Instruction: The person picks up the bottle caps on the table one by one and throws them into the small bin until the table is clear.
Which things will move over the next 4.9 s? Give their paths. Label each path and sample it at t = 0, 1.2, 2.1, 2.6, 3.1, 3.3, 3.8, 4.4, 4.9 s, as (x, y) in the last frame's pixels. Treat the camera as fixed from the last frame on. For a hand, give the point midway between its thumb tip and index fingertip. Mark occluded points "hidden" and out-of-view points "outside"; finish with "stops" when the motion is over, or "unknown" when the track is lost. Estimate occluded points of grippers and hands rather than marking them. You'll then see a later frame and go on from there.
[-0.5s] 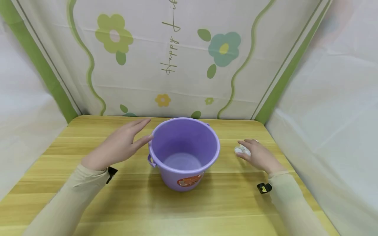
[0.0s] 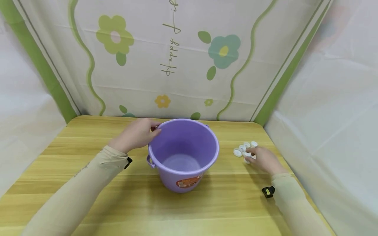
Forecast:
white bottle cap: hidden (247, 160) (246, 158) (248, 156) (241, 138) (230, 131) (202, 132) (180, 144) (180, 147)
left hand: (160, 133) (150, 162) (149, 161) (151, 161) (151, 162) (151, 161) (151, 165) (156, 165) (161, 166)
right hand: (247, 156) (245, 163) (244, 159) (245, 157) (239, 138) (229, 131) (199, 133) (176, 145) (176, 149)

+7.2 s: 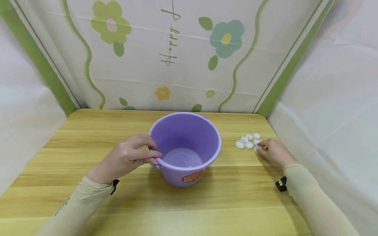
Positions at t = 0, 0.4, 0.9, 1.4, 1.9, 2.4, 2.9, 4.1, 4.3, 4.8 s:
white bottle cap: (258, 149) (258, 149) (258, 149) (261, 144) (252, 133) (225, 136) (204, 137) (188, 136) (189, 160) (189, 160)
left hand: (157, 162) (157, 162) (161, 169) stops
right hand: (258, 148) (257, 149) (256, 149) (259, 146) (251, 134) (223, 138) (202, 139) (185, 139) (186, 141) (209, 124)

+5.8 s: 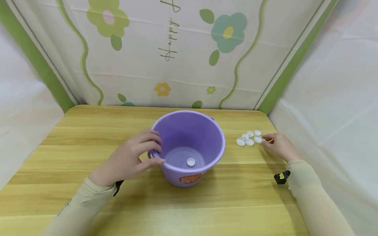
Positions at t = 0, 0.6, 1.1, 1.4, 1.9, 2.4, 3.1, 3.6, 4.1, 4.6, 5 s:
white bottle cap: (258, 140) (258, 139) (258, 139) (256, 139) (255, 140) (259, 143) (259, 134) (250, 128) (234, 122) (209, 130) (199, 134)
white bottle cap: (250, 142) (250, 142) (250, 142) (250, 142) (250, 142) (254, 149) (256, 163) stops
right hand: (263, 141) (260, 138) (259, 137) (257, 137) (254, 137) (257, 145) (258, 133) (249, 128) (234, 124) (208, 132) (197, 137)

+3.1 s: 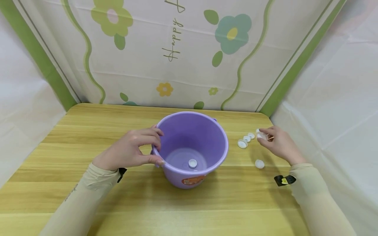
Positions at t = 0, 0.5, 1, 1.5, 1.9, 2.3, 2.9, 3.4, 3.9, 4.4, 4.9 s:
white bottle cap: (262, 136) (253, 130) (237, 124) (212, 131) (202, 135) (195, 137) (192, 136) (189, 152) (186, 169) stops
right hand: (260, 136) (252, 130) (237, 125) (211, 133) (200, 138) (193, 140) (190, 139) (189, 141) (202, 133) (237, 120) (248, 123)

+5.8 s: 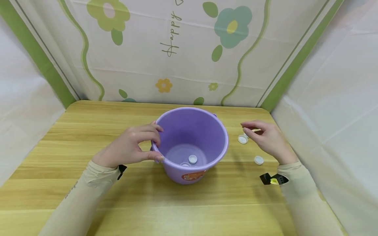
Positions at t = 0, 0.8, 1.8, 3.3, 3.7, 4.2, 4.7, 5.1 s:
white bottle cap: (259, 160) (259, 160) (259, 159) (256, 148) (250, 140) (239, 128) (220, 119) (207, 118)
right hand: (244, 127) (245, 130) (259, 161) (256, 149) (250, 142) (240, 130) (221, 122) (208, 119)

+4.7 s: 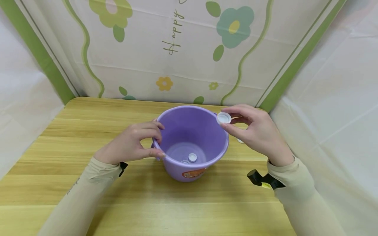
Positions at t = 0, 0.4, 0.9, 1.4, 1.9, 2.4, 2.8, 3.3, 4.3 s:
white bottle cap: (224, 118) (212, 116) (202, 118) (192, 121) (189, 121) (185, 133) (173, 150) stops
right hand: (223, 121) (211, 118) (200, 119) (191, 123) (187, 122) (185, 125) (189, 121) (222, 97) (258, 118)

